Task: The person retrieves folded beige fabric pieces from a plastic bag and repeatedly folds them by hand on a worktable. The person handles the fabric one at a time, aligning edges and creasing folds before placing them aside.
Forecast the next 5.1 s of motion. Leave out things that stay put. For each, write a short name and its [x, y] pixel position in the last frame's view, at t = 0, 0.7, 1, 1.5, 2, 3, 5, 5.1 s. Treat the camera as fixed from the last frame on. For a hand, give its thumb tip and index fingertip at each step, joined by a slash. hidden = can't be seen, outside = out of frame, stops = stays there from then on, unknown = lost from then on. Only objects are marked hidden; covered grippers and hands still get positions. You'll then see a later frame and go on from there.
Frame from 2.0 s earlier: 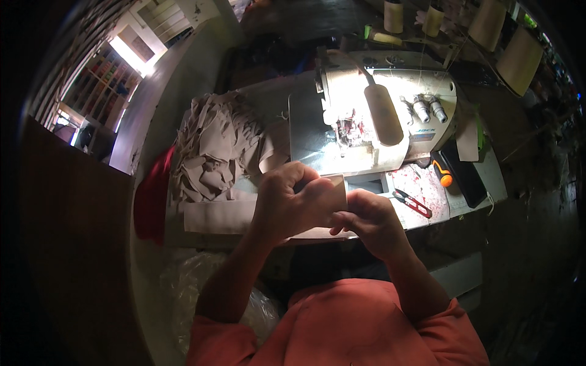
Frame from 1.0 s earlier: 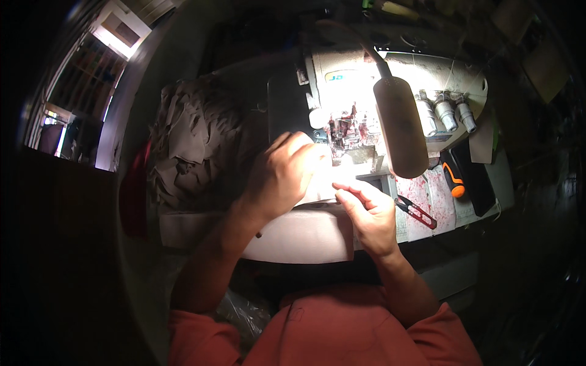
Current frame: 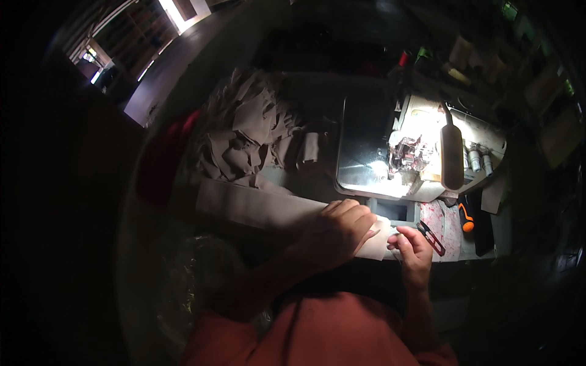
beige fabric strip: [288, 212] [288, 215] [289, 214] [290, 215] [305, 207] [350, 230] [343, 164] [343, 168]
left hand: [367, 229]/[367, 217] [367, 227]/[363, 224] [370, 226]/[365, 221] [371, 224]/[372, 221] [205, 190]/[224, 170] [367, 214]/[363, 212] [357, 190]/[352, 152] [355, 200]/[350, 160]
right hand: [402, 238]/[397, 230] [385, 234]/[384, 234] [388, 227]/[387, 232] [394, 227]/[392, 223] [392, 231]/[385, 230] [376, 247]/[373, 238] [409, 231]/[405, 223] [408, 230]/[404, 222]

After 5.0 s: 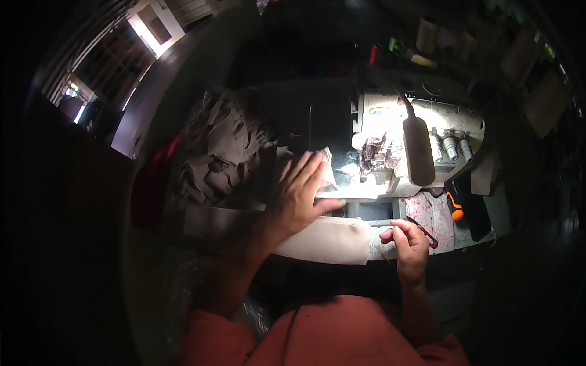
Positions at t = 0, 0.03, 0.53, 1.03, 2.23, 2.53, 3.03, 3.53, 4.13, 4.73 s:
beige fabric strip: [322, 171] [322, 175] [298, 222] [344, 264] [348, 291] [346, 291] [338, 295] [339, 302] [341, 306] [355, 272]
left hand: [335, 197]/[325, 159] [334, 206]/[324, 168] [282, 185]/[285, 185] [325, 242]/[323, 243] [327, 271]/[332, 275] [310, 269]/[319, 276] [313, 271]/[322, 277] [317, 278]/[324, 284] [326, 290]/[329, 290] [352, 273]/[347, 260]
right hand: [394, 230]/[389, 222] [393, 229]/[388, 221] [344, 226]/[354, 203] [370, 238]/[367, 247] [398, 259]/[374, 274] [383, 277]/[363, 293] [370, 286]/[355, 297] [364, 284]/[359, 297] [369, 286]/[364, 299] [326, 267]/[345, 237]

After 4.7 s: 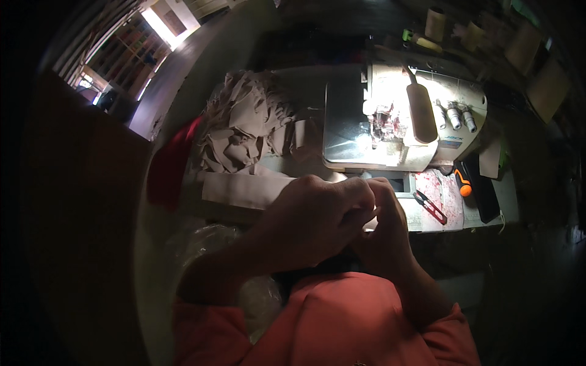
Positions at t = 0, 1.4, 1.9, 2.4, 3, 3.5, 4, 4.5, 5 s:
beige fabric strip: [366, 222] [355, 240] [357, 239] [394, 226] [388, 226] [257, 124] [356, 212] [356, 239] [360, 242]
left hand: [363, 218]/[358, 206] [357, 202]/[355, 206] [361, 205]/[358, 211] [380, 197]/[386, 196] [371, 197]/[378, 194] [246, 85]/[249, 80] [340, 229]/[335, 218] [354, 218]/[354, 215] [362, 211]/[360, 222]
right hand: [338, 221]/[357, 190] [379, 265]/[368, 256] [380, 265]/[373, 259] [419, 226]/[408, 223] [415, 227]/[405, 224] [406, 233]/[399, 217] [360, 206]/[370, 201] [381, 214]/[372, 214] [386, 219]/[375, 224]

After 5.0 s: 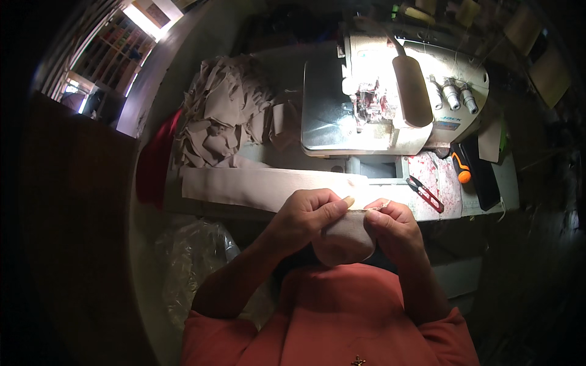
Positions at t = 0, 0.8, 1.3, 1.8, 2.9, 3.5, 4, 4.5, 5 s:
beige fabric strip: [346, 238] [357, 232] [343, 223] [221, 77] hidden hidden hidden hidden hidden
beige fabric strip: [267, 188] [267, 188] [267, 188] [268, 186] [266, 188] [271, 183] [338, 194] [342, 171] [347, 161]
left hand: [346, 205]/[345, 216] [336, 225]/[342, 223] [316, 206]/[312, 201] [349, 191]/[342, 179] [345, 182]/[342, 180] [200, 170]/[203, 152] [345, 200]/[343, 163] [347, 149]/[346, 153] [344, 147]/[351, 139]
right hand: [374, 213]/[362, 218] [373, 227]/[374, 223] [375, 222]/[375, 212] [391, 213]/[388, 206] [365, 190]/[370, 186] [366, 182]/[354, 179] [349, 203]/[345, 196] [352, 186]/[353, 178] [355, 177]/[362, 161]

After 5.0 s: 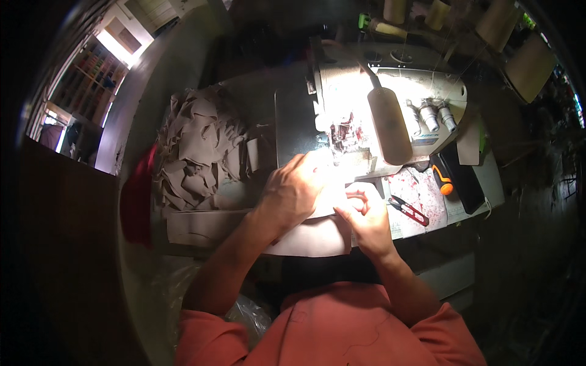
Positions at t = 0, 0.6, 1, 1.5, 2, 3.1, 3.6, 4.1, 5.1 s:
beige fabric strip: [327, 190] [325, 179] [289, 129] [261, 144] stops
beige fabric strip: [279, 238] [279, 238] [279, 238] [254, 230] [264, 231] [253, 224] [264, 219] [414, 244] [468, 139]
beige fabric strip: hidden hidden hidden hidden hidden hidden hidden [243, 237] [252, 228]
left hand: [322, 180]/[329, 170] [319, 174]/[323, 163] [305, 147]/[300, 132] [330, 222]/[329, 212] [348, 281]/[349, 265] [211, 233]/[211, 215] [207, 222]/[209, 208] [293, 282]/[297, 244] [340, 222]/[329, 212]
right hand: [337, 207]/[342, 189] [339, 191]/[334, 181] [375, 209]/[369, 202] [348, 222]/[354, 219] [353, 226]/[360, 221] [312, 242]/[307, 229] [311, 241]/[308, 229] [434, 251]/[439, 237] [379, 234]/[378, 220]

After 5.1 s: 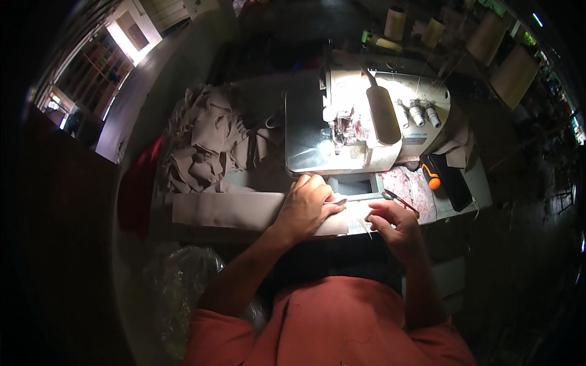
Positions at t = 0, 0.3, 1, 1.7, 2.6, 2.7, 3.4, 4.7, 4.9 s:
beige fabric strip: [256, 210] [256, 211] [254, 210] [255, 214] [322, 206] [324, 197] [324, 169] [263, 137] [263, 137]
beige fabric strip: hidden hidden hidden hidden [237, 210] [237, 210] [237, 210] [262, 208] [265, 203]
left hand: [337, 209]/[328, 200] [333, 203]/[334, 199] [326, 197]/[328, 191] [210, 203]/[187, 179] [324, 181]/[322, 182] [328, 166]/[325, 166] [320, 152]/[326, 150] [275, 222]/[301, 211] [172, 199]/[184, 180]
right hand: [373, 220]/[372, 208] [356, 205]/[354, 199] [352, 195]/[353, 197] [343, 196]/[332, 199] [335, 209]/[335, 202] [335, 194]/[337, 188] [338, 182]/[333, 173] [350, 212]/[356, 203] [368, 196]/[361, 191]

